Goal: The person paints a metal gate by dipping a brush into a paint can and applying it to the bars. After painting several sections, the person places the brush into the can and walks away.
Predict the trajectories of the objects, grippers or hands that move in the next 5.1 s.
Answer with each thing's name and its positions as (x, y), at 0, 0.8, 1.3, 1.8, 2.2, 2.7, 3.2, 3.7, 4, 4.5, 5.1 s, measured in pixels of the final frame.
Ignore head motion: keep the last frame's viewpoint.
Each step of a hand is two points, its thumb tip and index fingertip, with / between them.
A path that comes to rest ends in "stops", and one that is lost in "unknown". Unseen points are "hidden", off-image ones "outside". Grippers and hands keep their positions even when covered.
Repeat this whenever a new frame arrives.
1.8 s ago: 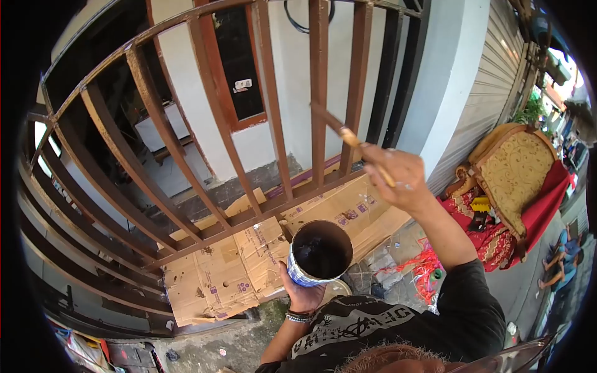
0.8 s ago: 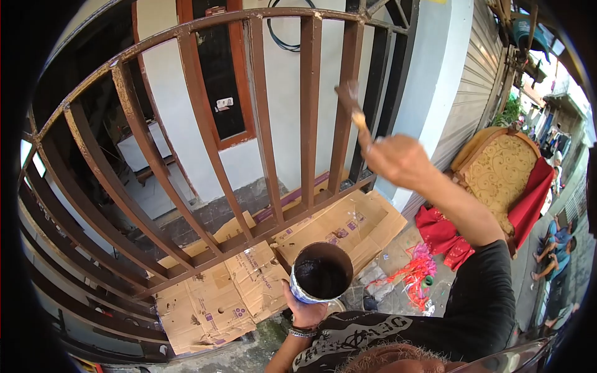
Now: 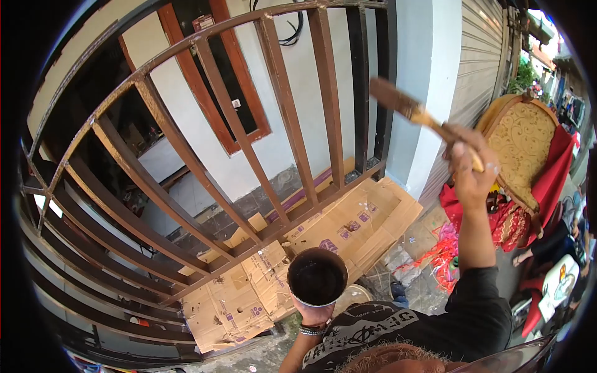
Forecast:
wooden-handled paintbrush: (422, 117) (403, 212) (383, 233) (375, 232) (404, 215) (372, 227) (387, 218) (392, 193) (394, 172) (350, 50) (336, 39)
blue and white paint can: (317, 278) (310, 268) (326, 263) (318, 275) (313, 273) (335, 252) (336, 234) (325, 226) (320, 215) (317, 220) (310, 227)
left hand: (289, 286)/(311, 267) (298, 272)/(324, 258) (321, 260)/(335, 245) (316, 267)/(325, 252) (293, 275)/(307, 258) (289, 252)/(313, 227) (297, 245)/(315, 225) (300, 243)/(321, 226) (305, 233)/(330, 212) (297, 239)/(324, 217) (287, 245)/(317, 224)
right hand: (456, 140)/(448, 125) (426, 226)/(414, 217) (406, 228)/(394, 232) (398, 228)/(386, 231) (438, 207)/(421, 210) (379, 232)/(378, 227) (399, 214)/(392, 212) (412, 187)/(404, 186) (413, 191)/(413, 171) (372, 90)/(366, 71) (352, 77)/(349, 55)

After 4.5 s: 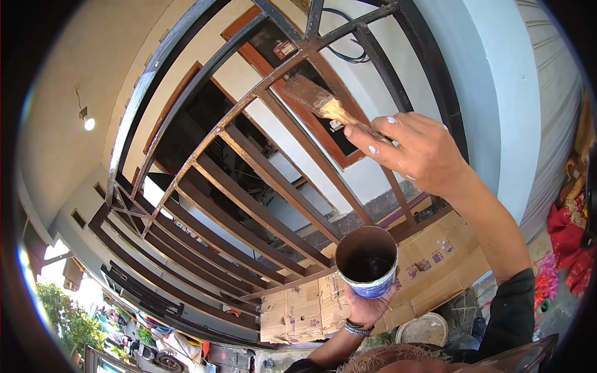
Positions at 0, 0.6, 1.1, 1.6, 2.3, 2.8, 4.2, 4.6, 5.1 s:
wooden-handled paintbrush: (334, 110) (318, 101) (297, 105) (296, 141) (274, 147) (265, 135) (400, 254) (389, 232) (385, 239)
blue and white paint can: (368, 262) (362, 266) (353, 275) (351, 297) (365, 315) (365, 320) (352, 313) (357, 317) (359, 316)
left hand: (341, 277)/(379, 259) (334, 279)/(371, 264) (325, 288)/(361, 271) (318, 303)/(351, 290) (335, 307)/(366, 304) (336, 311)/(368, 312) (328, 316)/(357, 305) stops
right hand: (380, 147)/(355, 131) (355, 135)/(332, 118) (341, 144)/(309, 122) (317, 163)/(313, 148) (274, 158)/(284, 147) (260, 142)/(274, 127) (405, 268)/(405, 259) (389, 236)/(397, 230) (386, 241)/(393, 237)

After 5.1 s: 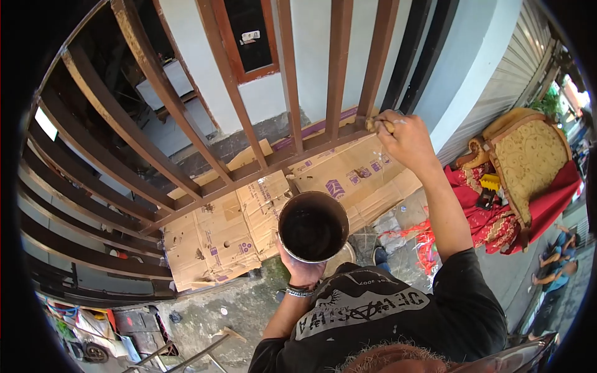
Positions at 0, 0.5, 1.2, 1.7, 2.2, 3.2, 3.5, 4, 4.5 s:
wooden-handled paintbrush: (373, 124) (355, 119) (381, 98) (422, 137) (398, 122) (399, 186) (416, 165) (428, 138) (410, 131)
blue and white paint can: (312, 228) (315, 236) (317, 225) (320, 213) (312, 212) (354, 186) (361, 177) (359, 168) (326, 213)
left hand: (275, 238)/(302, 218) (274, 239)/(303, 221) (278, 231)/(305, 213) (287, 217)/(310, 197) (298, 212)/(317, 195) (317, 186)/(327, 165) (324, 179)/(340, 165) (329, 176)/(346, 165) (288, 217)/(310, 196)
right hand: (377, 125)/(381, 124) (357, 130)/(360, 127) (391, 114)/(391, 104) (435, 144)/(432, 139) (405, 125)/(402, 124) (395, 187)/(391, 184) (436, 160)/(428, 162) (450, 144)/(440, 141) (416, 142)/(413, 129)

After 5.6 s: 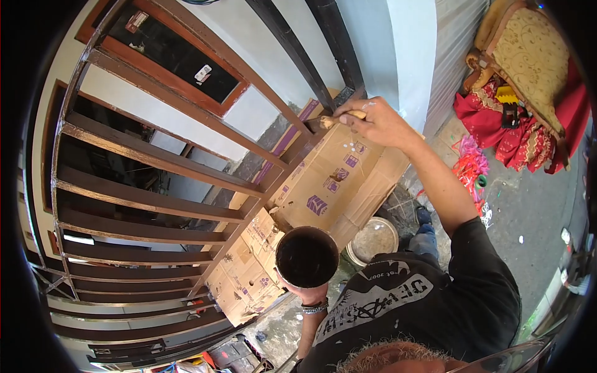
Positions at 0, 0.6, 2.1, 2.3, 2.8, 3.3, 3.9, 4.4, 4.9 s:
wooden-handled paintbrush: (331, 120) (343, 132) (296, 117) (309, 141) (315, 135) (296, 107) (314, 142) (243, 64) (334, 156)
blue and white paint can: (307, 258) (310, 259) (312, 271) (311, 272) (312, 267) (306, 268) (309, 262) (309, 256) (296, 252)
left hand: (286, 272)/(288, 247) (274, 276)/(290, 246) (274, 279)/(290, 255) (274, 278)/(293, 255) (275, 275)/(290, 254) (270, 275)/(285, 252) (273, 271)/(288, 248) (274, 266)/(289, 242) (267, 268)/(281, 240)
right hand: (342, 119)/(338, 114) (353, 149)/(347, 135) (311, 134)/(308, 124) (318, 153)/(316, 145) (330, 148)/(328, 145) (311, 122)/(309, 112) (325, 156)/(323, 149) (267, 84)/(266, 79) (349, 157)/(349, 145)

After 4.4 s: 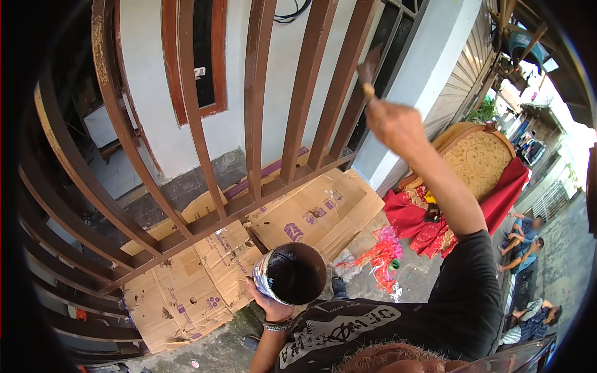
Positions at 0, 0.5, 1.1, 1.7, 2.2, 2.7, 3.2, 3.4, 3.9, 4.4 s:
wooden-handled paintbrush: (368, 90) (376, 176) (388, 196) (397, 100) (403, 94) (383, 130) (389, 80) (360, 152) (372, 94) (406, 34)
blue and white paint can: (290, 274) (284, 265) (283, 242) (284, 252) (287, 254) (287, 257) (287, 260) (287, 261) (294, 262) (300, 258)
left hand: (245, 280)/(268, 258) (248, 277)/(267, 250) (259, 254)/(279, 233) (262, 258)/(280, 237) (264, 263)/(283, 241) (261, 268)/(280, 244) (259, 272)/(280, 247) (259, 273)/(280, 249) (262, 272)/(283, 249) (265, 267)/(290, 243)
right hand: (371, 111)/(376, 108) (390, 178)/(385, 173) (405, 209)/(398, 203) (400, 121)/(406, 111) (404, 121)/(412, 108) (385, 144)/(390, 137) (390, 104)/(396, 104) (362, 161)/(365, 156) (375, 115)/(377, 106) (410, 44)/(415, 44)

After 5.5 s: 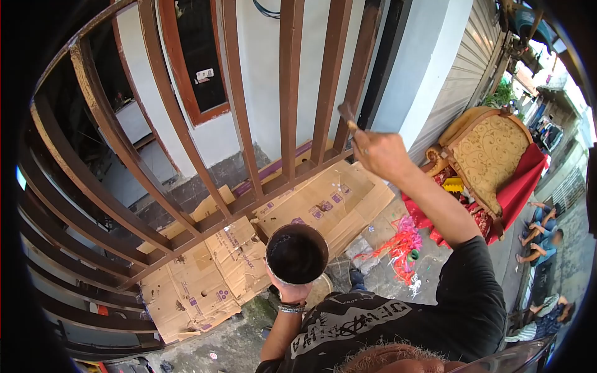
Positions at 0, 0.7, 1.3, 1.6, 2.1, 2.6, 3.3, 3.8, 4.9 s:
wooden-handled paintbrush: (352, 125) (359, 164) (398, 205) (363, 214) (381, 190) (438, 27) (410, 63) (386, 107) (373, 154)
blue and white paint can: (297, 255) (302, 246) (307, 239) (312, 232) (330, 203) (344, 182) (322, 215) (320, 223) (307, 236)
right hand: (355, 144)/(359, 136) (364, 171)/(364, 161) (435, 199)/(421, 196) (368, 220)/(365, 210) (398, 179)/(388, 183) (455, 51)/(449, 40) (420, 83)/(421, 73) (392, 130)/(395, 117) (378, 169)/(380, 161)

